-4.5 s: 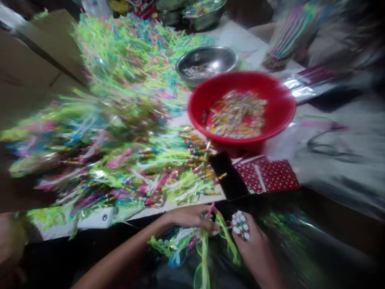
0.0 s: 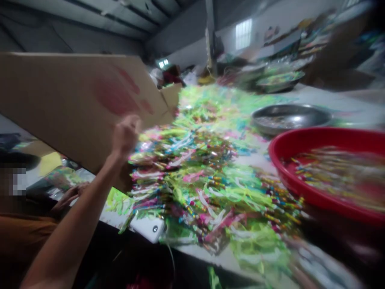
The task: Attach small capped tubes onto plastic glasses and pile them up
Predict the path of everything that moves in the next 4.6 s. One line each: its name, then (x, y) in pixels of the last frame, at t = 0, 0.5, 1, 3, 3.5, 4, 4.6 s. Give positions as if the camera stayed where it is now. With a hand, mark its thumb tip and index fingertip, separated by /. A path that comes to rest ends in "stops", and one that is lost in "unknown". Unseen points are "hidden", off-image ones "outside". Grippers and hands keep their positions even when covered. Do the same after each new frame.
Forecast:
bunch of small white-capped tubes: hidden outside outside hidden hidden hidden (299, 288)
blue plastic glasses: hidden outside outside hidden hidden hidden (239, 283)
left hand: (143, 122)/(142, 123) outside/(218, 272) outside (213, 191)/(217, 189) (192, 164)/(198, 158) outside (232, 288)/(235, 272)

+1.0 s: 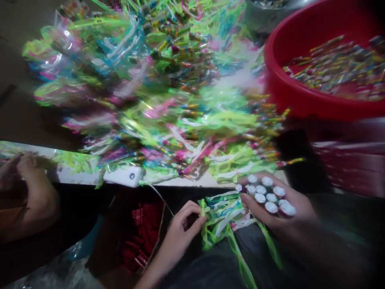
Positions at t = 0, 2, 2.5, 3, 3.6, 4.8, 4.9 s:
bunch of small white-capped tubes: (268, 197) hidden hidden hidden (269, 191) (352, 175) (349, 176)
green plastic glasses: hidden hidden hidden hidden (224, 190) (261, 167) (260, 167)
blue plastic glasses: (224, 204) hidden hidden hidden (216, 198) (221, 188) (216, 186)
left hand: (207, 216)/(203, 222) (183, 119)/(190, 117) (133, 70)/(143, 56) (207, 214)/(210, 199) (209, 204)/(213, 193) (211, 197)/(220, 179) (208, 196)/(218, 180)

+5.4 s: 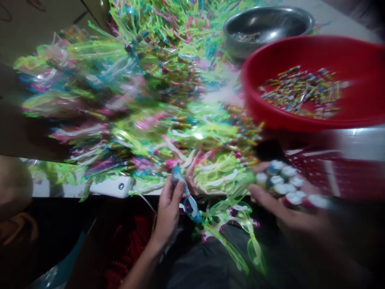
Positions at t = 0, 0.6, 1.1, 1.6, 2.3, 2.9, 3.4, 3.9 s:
bunch of small white-capped tubes: (276, 190) (250, 200) (269, 201) (264, 206) (262, 202) (263, 204) (260, 205) (257, 206)
green plastic glasses: (197, 194) (169, 206) (183, 259) (178, 190) (184, 180) (175, 190) (174, 188) (181, 160)
blue plastic glasses: (186, 195) (167, 211) (170, 272) (189, 205) (188, 198) (177, 202) (182, 203) (188, 193)
left hand: (181, 180)/(184, 182) (168, 209)/(168, 204) (187, 245)/(191, 232) (181, 183)/(195, 186) (219, 195)/(202, 189) (217, 204)/(194, 202) (217, 202)/(201, 201) (220, 187)/(212, 189)

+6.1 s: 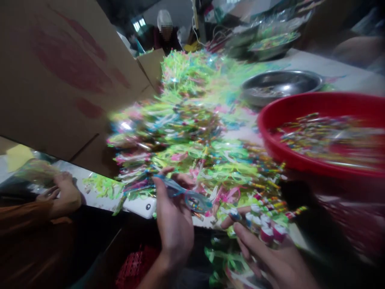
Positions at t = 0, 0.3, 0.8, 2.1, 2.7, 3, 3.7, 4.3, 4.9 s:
bunch of small white-capped tubes: (262, 225) (266, 227) (286, 232) (259, 238) (253, 248) (248, 223) (213, 140) (216, 144) hidden
blue plastic glasses: (183, 194) (207, 211) (201, 215) (190, 215) (190, 220) (187, 206) hidden hidden hidden
left hand: (158, 172)/(171, 171) (226, 206)/(225, 200) (224, 212)/(208, 200) (222, 229)/(215, 224) (224, 240)/(212, 231) (213, 209)/(206, 205) (185, 173)/(187, 173) (194, 184)/(187, 161) (185, 176)/(190, 167)
right hand: (233, 227)/(227, 221) (233, 222)/(241, 230) (248, 218)/(248, 214) (231, 240)/(232, 230) (224, 264)/(225, 243) (224, 224)/(229, 214) (206, 145)/(210, 147) (221, 150)/(215, 147) (230, 163)/(216, 160)

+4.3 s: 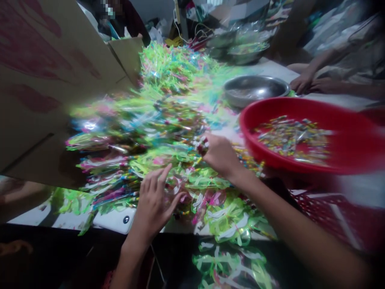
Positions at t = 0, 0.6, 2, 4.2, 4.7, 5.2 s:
bunch of small white-capped tubes: (202, 145) hidden outside (292, 284) (361, 261) (307, 238)
green plastic glasses with white arms: hidden hidden (249, 278) (220, 259) (197, 242) (195, 274)
green plastic glasses with white arms: hidden hidden outside (233, 250) (259, 251) (254, 288)
left hand: (180, 190)/(172, 166) (169, 182)/(175, 172) (225, 263)/(224, 258) (221, 222)/(223, 218) (206, 226)/(198, 212) (202, 217)/(209, 222)
right hand: (207, 152)/(200, 149) (216, 165)/(202, 162) (271, 288)/(269, 279) outside/(258, 268) (297, 257)/(301, 249) (283, 250)/(293, 265)

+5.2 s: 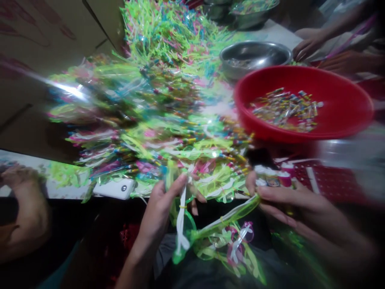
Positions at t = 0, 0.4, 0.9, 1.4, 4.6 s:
bunch of small white-capped tubes: (274, 178) (246, 173) (267, 174) (231, 202) hidden
green plastic glasses with white arms: (180, 215) (193, 221) (195, 220) (164, 185) hidden
green plastic glasses with white arms: (226, 218) (213, 201) (215, 202) (196, 178) hidden
left hand: (188, 174)/(195, 180) (218, 190)/(219, 203) (207, 191)/(215, 195) (158, 168)/(159, 168) unknown
right hand: (252, 188)/(260, 201) (222, 181)/(233, 190) (245, 180)/(246, 185) (215, 190)/(221, 204) unknown

